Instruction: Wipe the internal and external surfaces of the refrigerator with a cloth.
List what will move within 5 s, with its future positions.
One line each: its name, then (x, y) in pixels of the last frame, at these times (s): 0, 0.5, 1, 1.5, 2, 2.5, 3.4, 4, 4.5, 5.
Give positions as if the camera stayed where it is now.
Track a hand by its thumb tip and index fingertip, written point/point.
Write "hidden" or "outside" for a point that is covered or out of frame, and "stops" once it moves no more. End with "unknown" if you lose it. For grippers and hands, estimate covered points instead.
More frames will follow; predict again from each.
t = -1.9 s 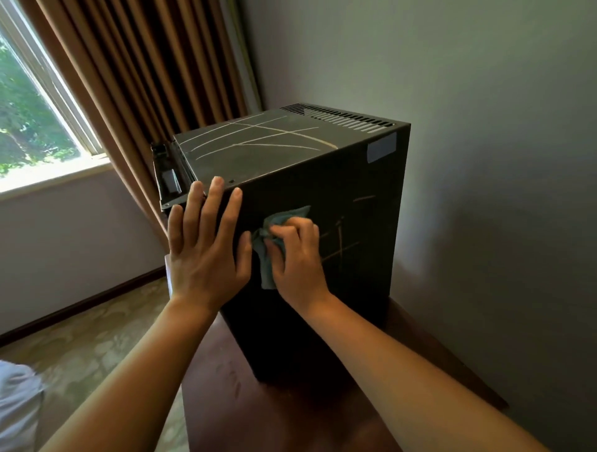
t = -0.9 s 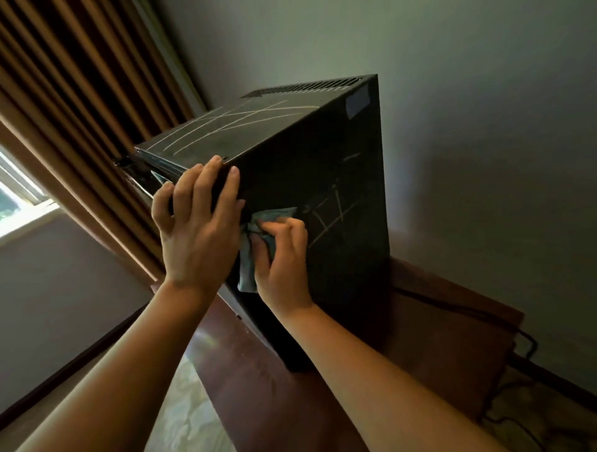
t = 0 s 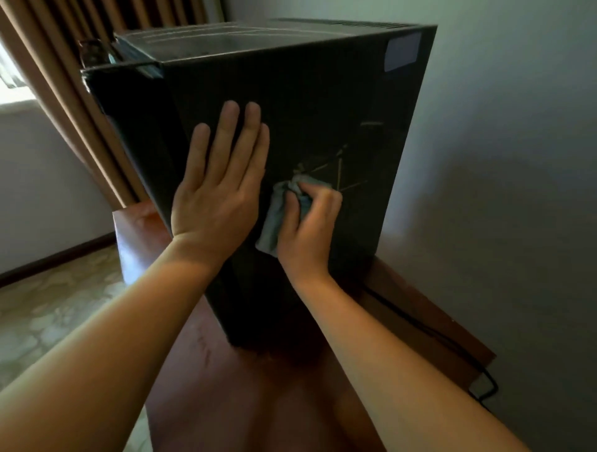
light blue cloth: (289, 209) (297, 207) (301, 199) (321, 193) (326, 214) (319, 211) (338, 206) (338, 189) (354, 166) (358, 168)
left hand: (250, 163)/(256, 120) (252, 165)/(250, 125) (249, 164)/(242, 126) (263, 164)/(245, 127) (280, 167)/(288, 135) (281, 169)/(288, 138) (281, 170)/(288, 144) (286, 167)/(291, 139) (318, 129)/(329, 102) (327, 133)/(328, 101)
right hand: (289, 194)/(299, 185) (296, 192)/(306, 182) (299, 190)/(305, 181) (319, 184)/(324, 175) (323, 205)/(330, 195) (312, 206)/(319, 191) (334, 195)/(343, 185) (337, 176)/(347, 165) (358, 150)/(365, 144) (360, 154)/(366, 149)

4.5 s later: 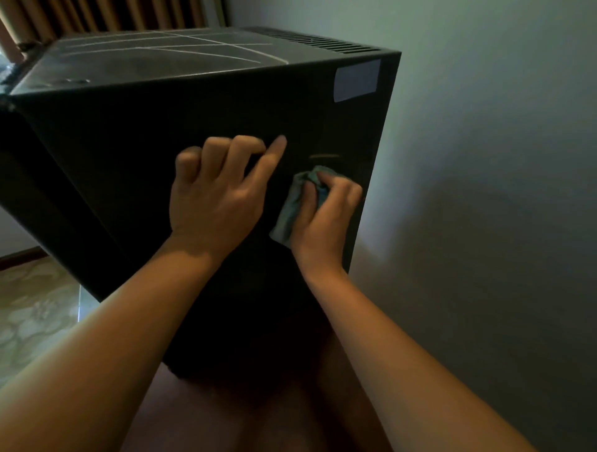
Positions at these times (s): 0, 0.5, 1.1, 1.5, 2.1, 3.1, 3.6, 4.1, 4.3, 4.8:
light blue cloth: (304, 200) (310, 202) (308, 224) (327, 206) (155, 109) (49, 114) (30, 118) (14, 122) (72, 57) (160, 82)
left hand: (253, 162)/(266, 133) (265, 166)/(267, 132) (282, 188)/(277, 146) (282, 186)/(277, 147) (52, 84)/(70, 75) outside/(32, 58) outside/(27, 62) outside (59, 3)/(93, 32) (42, 33)/(95, 66)
right hand: (307, 183)/(318, 176) (311, 186)/(321, 181) (311, 215)/(322, 207) (336, 189)/(345, 185) (149, 64)/(164, 58) (41, 49)/(52, 57) (36, 52)/(40, 60) (37, 39)/(49, 51) outside (159, 48)/(188, 44)

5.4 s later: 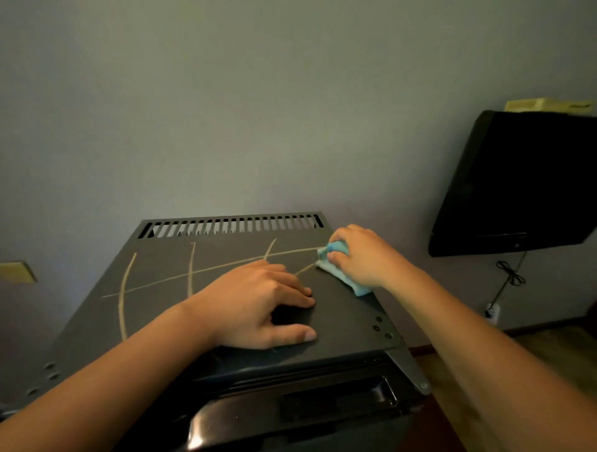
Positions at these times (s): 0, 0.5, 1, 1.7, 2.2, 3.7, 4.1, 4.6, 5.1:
light blue cloth: (338, 265) (332, 268) (319, 267) (289, 288) (290, 285) (269, 305) (267, 346) (252, 315) (242, 268)
left hand: (318, 333)/(318, 303) (318, 330)/(317, 304) (314, 330)/(310, 307) (237, 287)/(233, 252) (238, 288)/(234, 252) (236, 283)/(234, 253) (234, 284)/(233, 253) (219, 274)/(217, 246) (189, 283)/(189, 255)
right hand: (328, 250)/(329, 244) (321, 252)/(321, 246) (305, 255)/(305, 248) (273, 278)/(270, 272) (274, 272)/(274, 266) (250, 296)/(242, 287) (251, 346)/(238, 333) (236, 310)/(231, 298) (229, 259)/(229, 250)

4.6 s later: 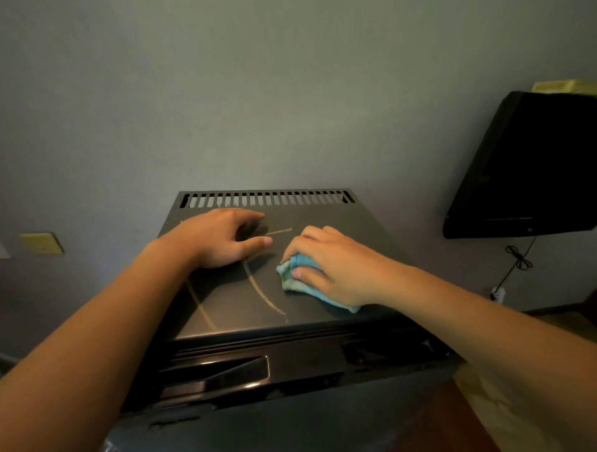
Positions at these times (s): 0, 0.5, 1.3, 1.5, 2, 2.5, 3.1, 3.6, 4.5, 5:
light blue cloth: (306, 278) (285, 238) (263, 298) (258, 247) (251, 249) (235, 263) (222, 307) (210, 301) (183, 246) (189, 232)
left hand: (273, 240)/(262, 216) (246, 247)/(235, 225) (222, 232)/(232, 222) (220, 230)/(227, 222) (195, 224)/(207, 221) (193, 227)/(207, 223) (149, 269)/(154, 274) (155, 268)/(155, 257) (148, 264)/(155, 243) (152, 266)/(166, 260)
right hand: (292, 272)/(285, 262) (274, 228)/(273, 221) (242, 292)/(235, 281) (243, 237)/(242, 228) (234, 239)/(233, 232) (219, 256)/(213, 249) (201, 299)/(192, 290) (189, 294)/(185, 284) (166, 236)/(168, 230) (172, 221)/(176, 214)

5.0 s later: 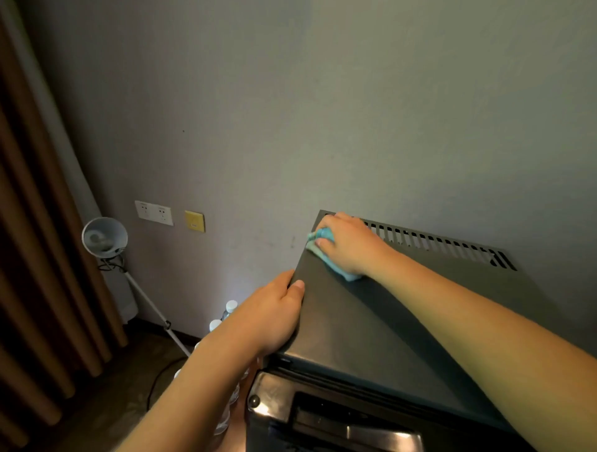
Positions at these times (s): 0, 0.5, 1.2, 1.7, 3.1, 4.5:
light blue cloth: (326, 252) (351, 306) (314, 238) (363, 320) (463, 349) (400, 258)
left hand: (300, 278)/(307, 274) (304, 278)/(308, 255) (302, 277)/(298, 260) (316, 278)/(311, 264) (401, 278)/(389, 274) (385, 254)/(375, 248)
right hand: (317, 238)/(318, 231) (335, 293)/(330, 282) (306, 226)/(314, 220) (344, 312)/(345, 297) (457, 325)/(474, 313) (394, 249)/(401, 235)

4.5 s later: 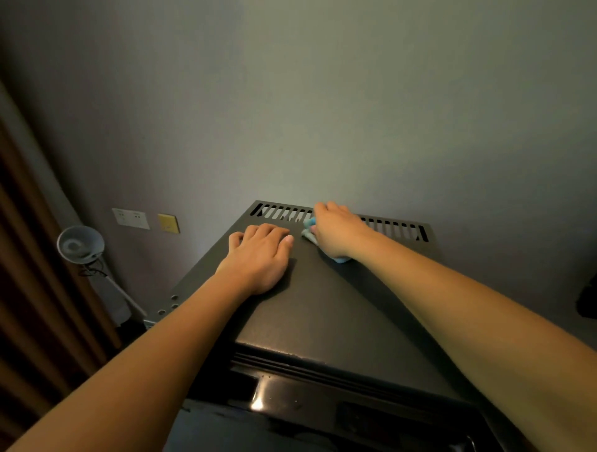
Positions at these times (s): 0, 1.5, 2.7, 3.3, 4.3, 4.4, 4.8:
light blue cloth: (317, 238) (264, 211) (235, 263) (231, 260) (214, 239) (220, 239) (236, 234)
left hand: (288, 233)/(289, 230) (217, 246)/(234, 240) (197, 240)/(231, 243) (212, 232)/(218, 246) (231, 219)/(252, 209) (234, 218)/(253, 206) (253, 225)/(268, 212)
right hand: (309, 230)/(319, 216) (255, 200)/(264, 194) (229, 248)/(244, 241) (226, 245)/(242, 241) (212, 245)/(216, 232) (216, 249)/(221, 234) (235, 251)/(234, 230)

